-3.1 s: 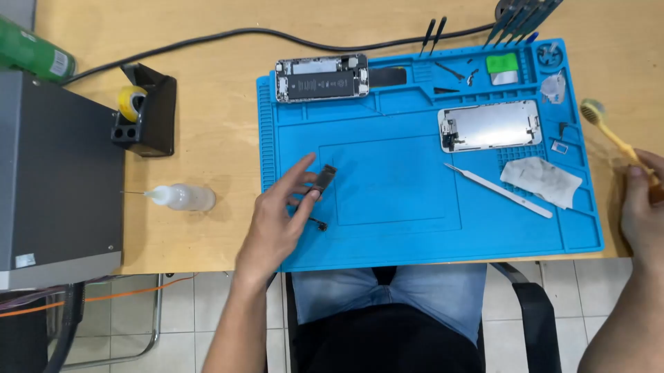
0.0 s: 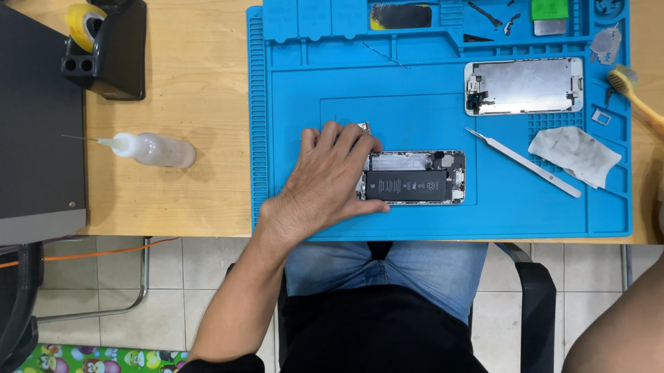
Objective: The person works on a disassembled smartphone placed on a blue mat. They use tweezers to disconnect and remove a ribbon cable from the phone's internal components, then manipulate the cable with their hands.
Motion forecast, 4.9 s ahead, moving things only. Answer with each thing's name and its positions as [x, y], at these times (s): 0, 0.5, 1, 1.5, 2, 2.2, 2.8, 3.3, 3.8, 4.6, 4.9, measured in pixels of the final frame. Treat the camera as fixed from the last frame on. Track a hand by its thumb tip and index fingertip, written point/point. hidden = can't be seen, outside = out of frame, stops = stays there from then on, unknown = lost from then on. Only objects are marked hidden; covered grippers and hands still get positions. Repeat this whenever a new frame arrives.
phone logic board: [362, 128] [362, 128] [332, 133] [332, 130] [345, 158] [389, 184] [440, 156] [416, 168] [406, 161] [399, 159] [398, 161]
left hand: [388, 214]/[375, 148] [292, 183]/[287, 203] [318, 142]/[313, 134] [319, 144]/[309, 131] [332, 171]/[319, 156] [374, 188]/[367, 173] [370, 163]/[365, 148] [364, 159]/[362, 145] [362, 158]/[362, 146] stops

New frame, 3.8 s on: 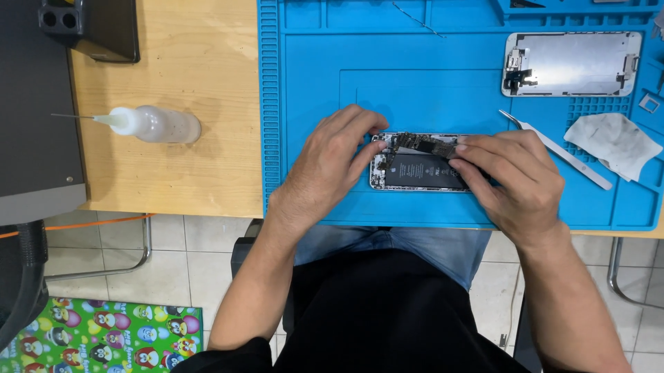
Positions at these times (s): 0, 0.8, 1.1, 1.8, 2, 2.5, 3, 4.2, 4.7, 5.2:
phone logic board: [432, 146] [423, 143] [422, 146] [421, 146] [423, 149] [421, 146] [420, 148] [416, 147] [414, 148] [436, 152]
left hand: [386, 144]/[387, 130] [382, 140]/[385, 131] [382, 140]/[386, 133] [382, 140]/[389, 134] [384, 141]/[388, 133] [383, 144]/[389, 135] [375, 182]/[373, 171] [386, 213]/[385, 185] [386, 213]/[387, 185] [424, 151]/[436, 133]
right hand: [448, 156]/[459, 151] [443, 157]/[447, 145] [444, 164]/[443, 148] [448, 168]/[442, 146] [452, 172]/[444, 149] [452, 168]/[441, 149] [452, 170]/[442, 150] [443, 161]/[441, 149] [444, 161]/[438, 150] [439, 157]/[444, 142]

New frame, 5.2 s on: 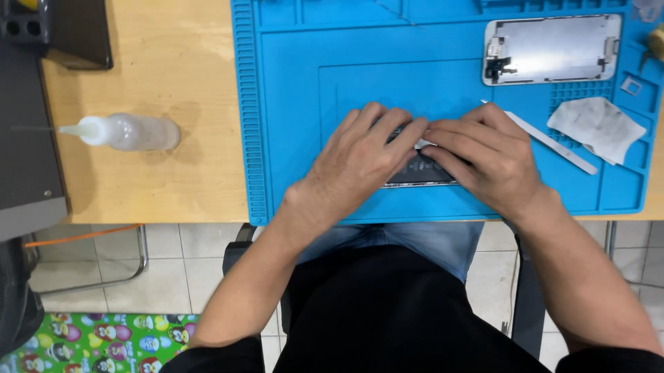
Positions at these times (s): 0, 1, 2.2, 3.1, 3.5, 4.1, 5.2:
metal tweezers: [542, 138] [530, 145] [513, 140] [517, 141] [519, 142] [519, 143] [529, 150]
right hand: [425, 148]/[428, 132] [496, 135]/[498, 133] [477, 141]/[480, 136] [483, 135]/[486, 131] [484, 136]/[489, 127] [488, 137]/[491, 128] [526, 146]/[524, 140]

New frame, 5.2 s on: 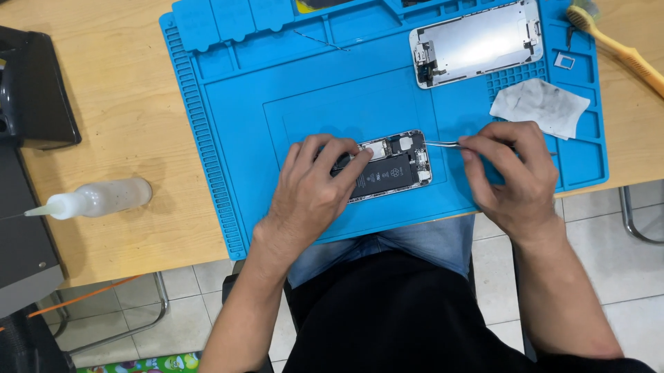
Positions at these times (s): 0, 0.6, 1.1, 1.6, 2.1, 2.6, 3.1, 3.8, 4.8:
metal tweezers: [477, 145] [491, 142] [491, 142] [491, 142] [491, 142] [491, 142] [491, 142] [491, 142] [483, 136]
left hand: [357, 161]/[366, 151] [337, 196]/[332, 150] [338, 178]/[349, 155] [356, 157]/[364, 142] [351, 165]/[367, 147] [320, 172]/[350, 149] [347, 184]/[352, 157] [349, 185]/[352, 157] [350, 187]/[341, 156]
right hand: [467, 145]/[463, 139] [399, 174]/[383, 155] [407, 163]/[404, 143] [395, 161]/[398, 150] [402, 163]/[406, 157] [404, 171]/[397, 159] [395, 168]/[396, 155] [395, 162]/[400, 146] [454, 129]/[461, 121]

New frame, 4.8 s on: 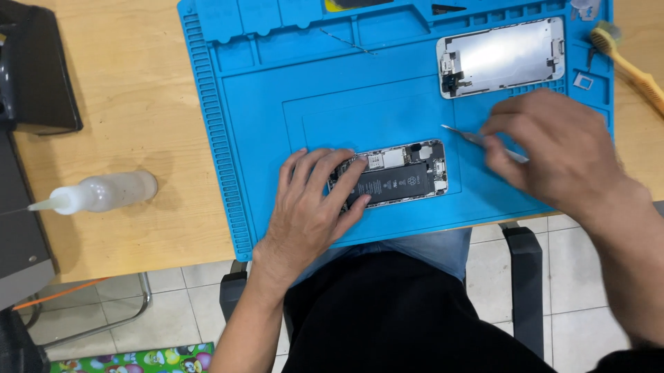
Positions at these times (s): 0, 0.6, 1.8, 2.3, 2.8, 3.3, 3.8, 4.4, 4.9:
phone logic board: [376, 161] [376, 161] [376, 161] [376, 161] [376, 161] [376, 161] [376, 161] [377, 164] [383, 145]
open phone body with battery: [388, 175] [388, 175] [388, 175] [388, 175] [388, 175] [388, 175] [388, 175] [389, 179] [403, 152]
metal tweezers: [500, 148] [511, 149] [494, 155] [490, 153] [478, 129] [514, 152] [451, 189] [522, 208] [485, 240]
left hand: [369, 191]/[364, 159] [395, 203]/[390, 158] [394, 202]/[385, 152] [394, 202]/[388, 156] [395, 204]/[392, 161] [384, 208]/[384, 159] [315, 201]/[310, 184] [342, 216]/[335, 180] [382, 210]/[359, 186]
right hand: [477, 140]/[485, 132] [502, 159]/[512, 145] [493, 176]/[457, 148] [487, 162]/[453, 147] [472, 153]/[450, 139] [504, 153]/[493, 133] [418, 178]/[411, 161] [508, 217]/[523, 206] [467, 237]/[466, 209]

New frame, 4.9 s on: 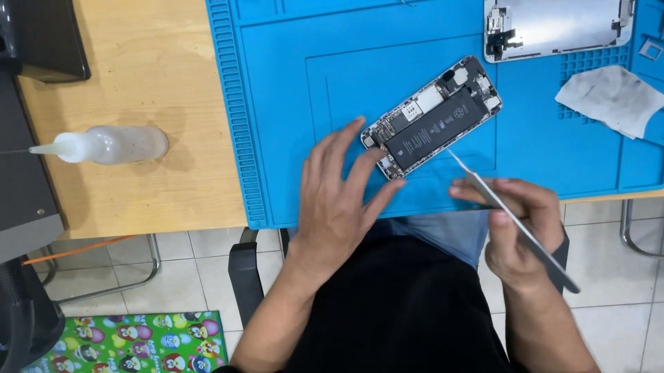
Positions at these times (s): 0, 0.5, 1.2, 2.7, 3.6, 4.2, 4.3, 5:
phone logic board: [411, 110] [410, 110] [410, 110] [410, 110] [364, 142] [368, 144] [368, 146] [375, 149]
open phone body with battery: [432, 118] [433, 117] [433, 117] [433, 117] [383, 157] [387, 155] [386, 155] [383, 162]
metal tweezers: [514, 220] [474, 230] [455, 226] [470, 222] [538, 174] [446, 138] [443, 139] [434, 139]
left hand: [406, 179]/[383, 151] [410, 175]/[391, 163] [408, 173]/[395, 163] [423, 171]/[406, 128] [361, 187]/[377, 137] [356, 175]/[376, 129] [356, 172]/[376, 129] [249, 114]/[260, 95]
right hand: [499, 212]/[499, 182] [444, 218]/[445, 203] [429, 209]/[428, 198] [452, 216]/[452, 200] [511, 179]/[498, 165] [421, 152]/[409, 137] [422, 151]/[407, 137] [407, 137]/[418, 167]

